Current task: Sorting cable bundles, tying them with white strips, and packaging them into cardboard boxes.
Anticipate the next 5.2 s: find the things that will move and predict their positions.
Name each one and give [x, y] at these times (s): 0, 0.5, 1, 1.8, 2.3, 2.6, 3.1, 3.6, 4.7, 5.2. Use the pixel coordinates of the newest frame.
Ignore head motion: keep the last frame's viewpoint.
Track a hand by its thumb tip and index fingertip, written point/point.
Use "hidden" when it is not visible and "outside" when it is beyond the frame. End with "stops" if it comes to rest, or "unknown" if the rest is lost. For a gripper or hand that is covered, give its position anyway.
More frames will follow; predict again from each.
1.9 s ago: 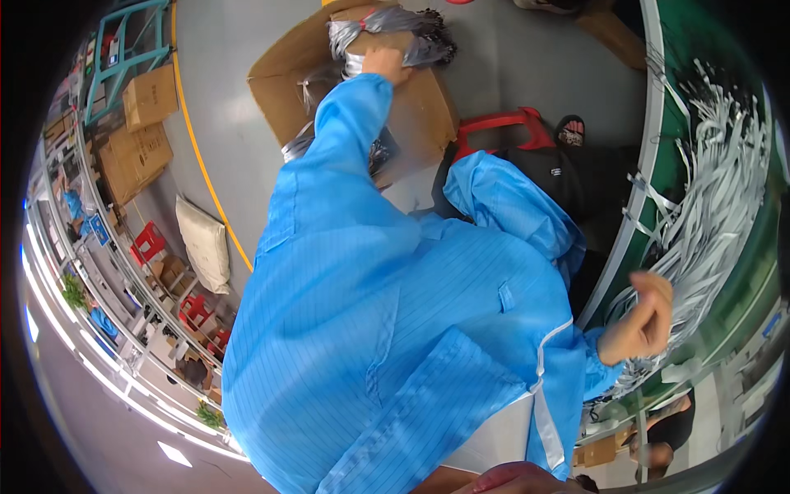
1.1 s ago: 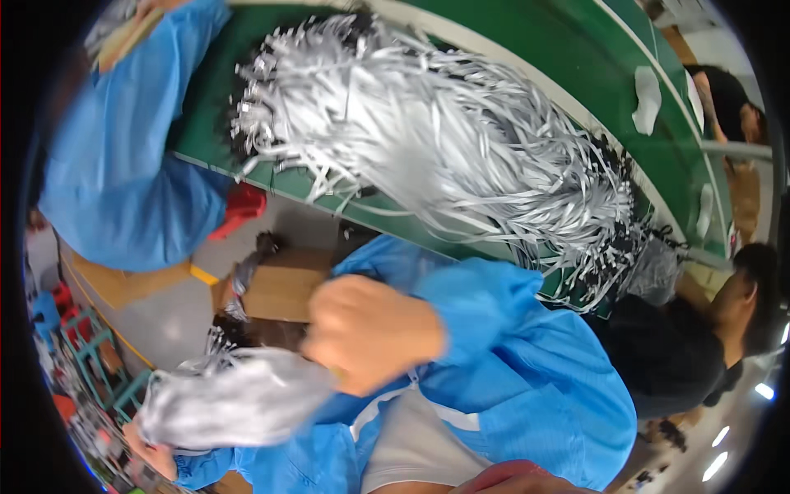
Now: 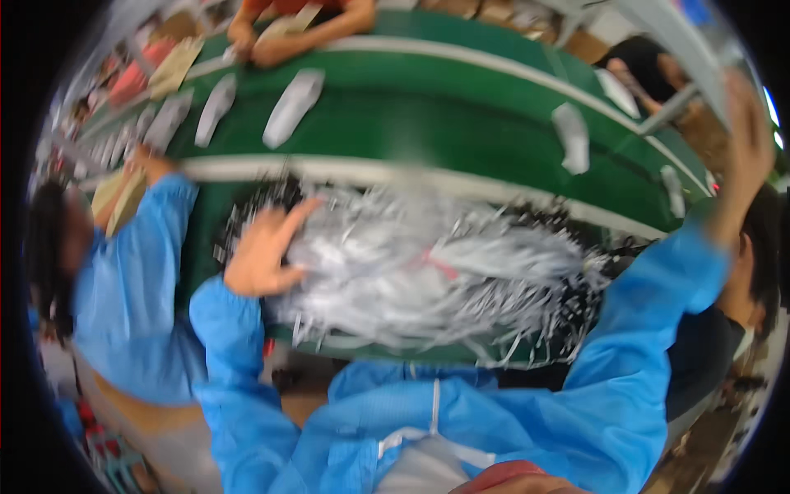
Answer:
bundle of silver ribbon lanyards: [426, 259] [426, 259] [426, 259] [426, 259] [383, 260] stops
red utility knife: hidden hidden [489, 67] [326, 183] [326, 179] [333, 171] stops
yellow tie strip: hidden [285, 237] [285, 237] [285, 237] [296, 225] [298, 220] [296, 223] [295, 227] [294, 222] [300, 230]
left hand: [316, 267]/[317, 200] [279, 235]/[270, 198] [257, 233]/[243, 193] [284, 214]/[275, 195] [310, 230]/[289, 227] [312, 231]/[289, 230] [296, 233]/[290, 237] [286, 241]/[283, 239] [296, 240]/[295, 227] [285, 247]/[278, 240]

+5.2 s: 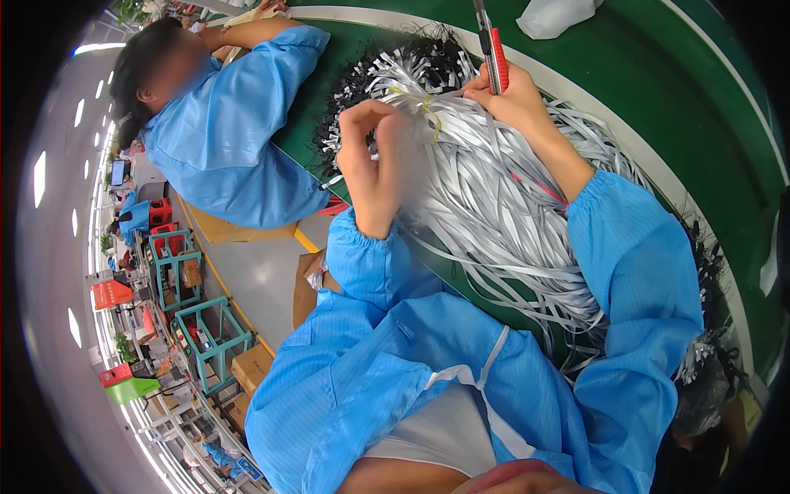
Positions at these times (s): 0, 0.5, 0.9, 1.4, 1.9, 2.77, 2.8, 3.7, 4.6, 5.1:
bundle of silver ribbon lanyards: [518, 184] [519, 186] [521, 188] [521, 190] [523, 188] [533, 188] [534, 188] [533, 189] [537, 183] [538, 180]
red utility knife: [495, 57] [503, 58] [461, 85] [462, 78] [504, 38] [513, 111] [513, 111] [507, 119] [520, 135] [521, 127]
yellow tie strip: [427, 109] [433, 110] [439, 108] [446, 107] [443, 112] [443, 106] [444, 106] [446, 107] [443, 100] [437, 93]
left hand: [402, 122]/[394, 111] [430, 120]/[421, 113] [435, 115]/[426, 109] [440, 117]/[434, 107] [436, 116]/[429, 110] [422, 105]/[433, 86] [423, 106]/[433, 87] [445, 114]/[434, 106] [441, 107]/[435, 100] [439, 106]/[436, 100]
right hand: [468, 92]/[478, 80] [465, 83]/[478, 80] [452, 106]/[453, 93] [452, 101]/[456, 91] [470, 57]/[480, 66] [486, 113]/[515, 120] [487, 115]/[516, 122] [484, 124]/[511, 134] [480, 103]/[508, 137] [483, 103]/[506, 133]

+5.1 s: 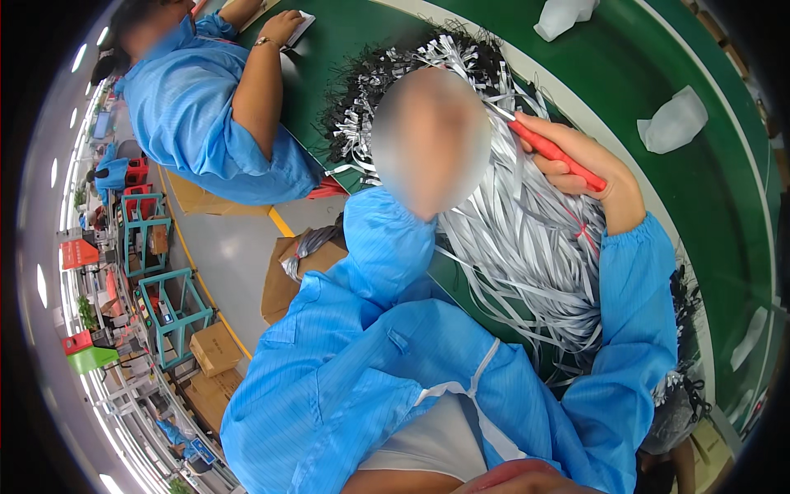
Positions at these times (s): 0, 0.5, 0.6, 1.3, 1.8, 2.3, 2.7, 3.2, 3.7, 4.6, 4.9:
bundle of silver ribbon lanyards: [548, 201] [550, 200] [551, 203] [557, 216] [557, 216] [558, 220] [557, 227] [559, 230] [559, 230] [555, 232] [552, 232]
red utility knife: [551, 149] [552, 150] [577, 141] [735, 176] [741, 207] [679, 211] [626, 272] [610, 270] [606, 264] [616, 266] [606, 255]
yellow tie strip: [471, 96] [467, 88] [477, 86] [581, 69] [655, 76] hidden hidden hidden hidden hidden hidden
left hand: [467, 108]/[465, 102] [467, 110]/[463, 107] [468, 110]/[464, 106] [563, 72]/[554, 51] [566, 144]/[562, 107] [567, 230]/[590, 214] [558, 241]/[566, 231] [564, 231]/[566, 222] [564, 235]/[568, 227] [548, 236]/[552, 232] [545, 241]/[550, 236]
right hand: [519, 118]/[533, 152] [544, 159]/[541, 149] [588, 163]/[576, 144] [723, 141]/[716, 134] [732, 170]/[734, 172] [663, 168]/[668, 166] [611, 279]/[621, 260] [601, 282]/[616, 265] [600, 271]/[611, 258] [599, 263]/[601, 271] [592, 262]/[598, 255]

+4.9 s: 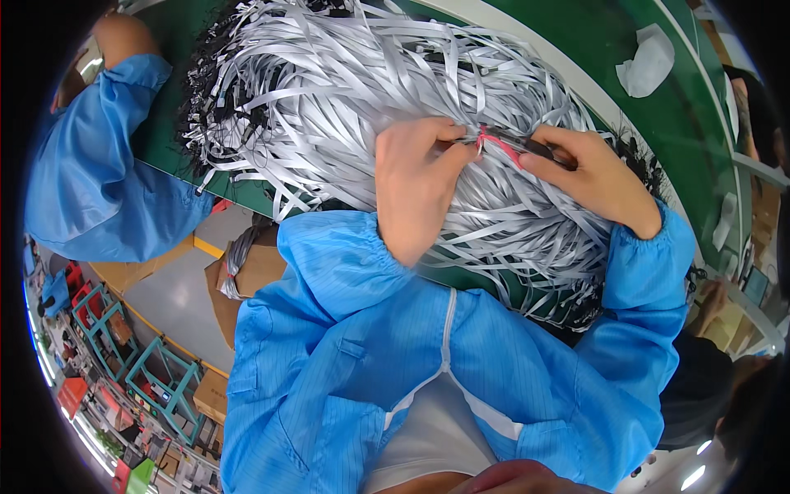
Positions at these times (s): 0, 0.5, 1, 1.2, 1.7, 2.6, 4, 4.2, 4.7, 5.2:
bundle of silver ribbon lanyards: [469, 144] [473, 144] [471, 139] [472, 139] [471, 141] [471, 148] [447, 110] [447, 110] [447, 110] [511, 152]
red utility knife: [543, 152] [556, 165] [576, 156] [555, 154] [540, 155] [552, 150] [539, 146] [583, 99] [726, 202] [663, 298]
red tie strip: [485, 138] [497, 142] [488, 132] [490, 131] [491, 133] [511, 140] [467, 165] [497, 116] [573, 21] [573, 21]
left hand: [463, 158]/[467, 151] [456, 158]/[466, 144] [462, 156]/[463, 149] [463, 154]/[462, 148] [462, 156]/[463, 150] [465, 150]/[471, 147] [442, 184]/[441, 172] [440, 175]/[438, 154] [601, 232]/[624, 189] [628, 251]/[647, 227]
right hand: [528, 165]/[533, 154] [542, 194]/[529, 163] [565, 176]/[564, 157] [544, 173]/[553, 154] [536, 170]/[554, 149] [539, 160]/[542, 167] [489, 171]/[504, 146] [543, 108]/[555, 91] [713, 159]/[718, 165] [661, 271]/[657, 282]

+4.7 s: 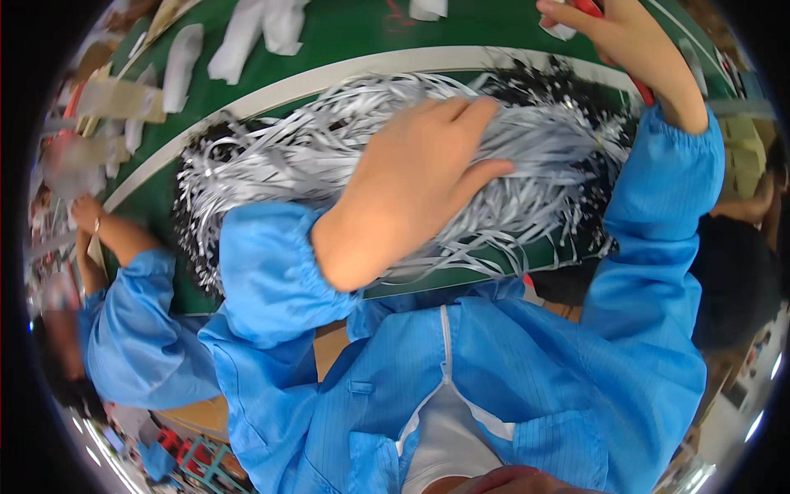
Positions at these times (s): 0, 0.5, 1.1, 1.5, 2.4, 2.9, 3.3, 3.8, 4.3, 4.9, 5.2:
bundle of silver ribbon lanyards: [389, 154] [450, 153] [460, 153] [455, 158] [458, 162] [454, 164] [446, 163] stops
red utility knife: [605, 31] [653, 174] [631, 178] [641, 199] [640, 206] [638, 220] [631, 229] [574, 237] [571, 237] [564, 229] [554, 229]
yellow tie strip: hidden [598, 142] [602, 153] [606, 162] [602, 170] [603, 172] [592, 168] [589, 166] [592, 163] [600, 156] [600, 159]
left hand: [499, 170]/[490, 119] [586, 159]/[587, 124] [577, 189]/[590, 187] [587, 169]/[594, 153] [599, 165]/[602, 158] [585, 162]/[600, 160] [591, 156]/[592, 154] [583, 158]/[580, 153] [585, 157]/[582, 151] [589, 162]/[586, 157] [592, 166]/[588, 161]
right hand: [550, 10]/[569, 8] [629, 151]/[636, 164] [612, 167]/[630, 167] [614, 184]/[630, 186] [607, 178]/[625, 195] [631, 189]/[640, 207] [657, 198]/[634, 203] [580, 202]/[569, 217] [587, 199]/[566, 213] [594, 200]/[565, 200] [593, 200]/[557, 209]

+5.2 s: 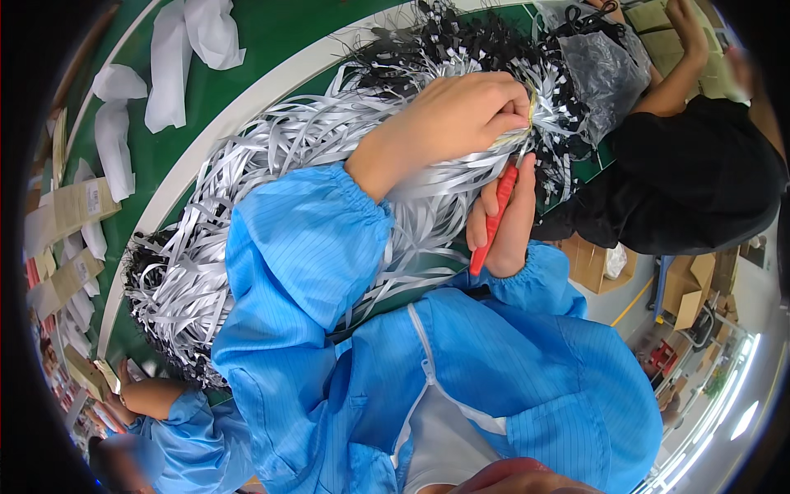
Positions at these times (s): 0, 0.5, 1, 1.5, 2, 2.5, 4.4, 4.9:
bundle of silver ribbon lanyards: [364, 148] [364, 150] [356, 152] [357, 145] [357, 145] [350, 151] [311, 212] [311, 212]
red utility knife: [496, 210] [512, 228] [516, 213] [507, 219] [497, 211] [588, 223] [478, 167] outside
yellow tie strip: [532, 111] [530, 118] [517, 111] [520, 116] [527, 124] [515, 109] outside outside
left hand: [523, 123]/[517, 117] [523, 118]/[516, 110] [504, 109]/[504, 102] [503, 110]/[503, 102] [499, 115]/[502, 108] [501, 121]/[499, 115] [421, 111]/[441, 64] [416, 107]/[408, 55]
right hand: [537, 160]/[494, 184] [575, 186]/[518, 202] [556, 161]/[516, 174] [532, 163]/[498, 175] [533, 158]/[490, 169] [631, 206]/[578, 198] [464, 142]/[453, 144] [513, 11]/outside

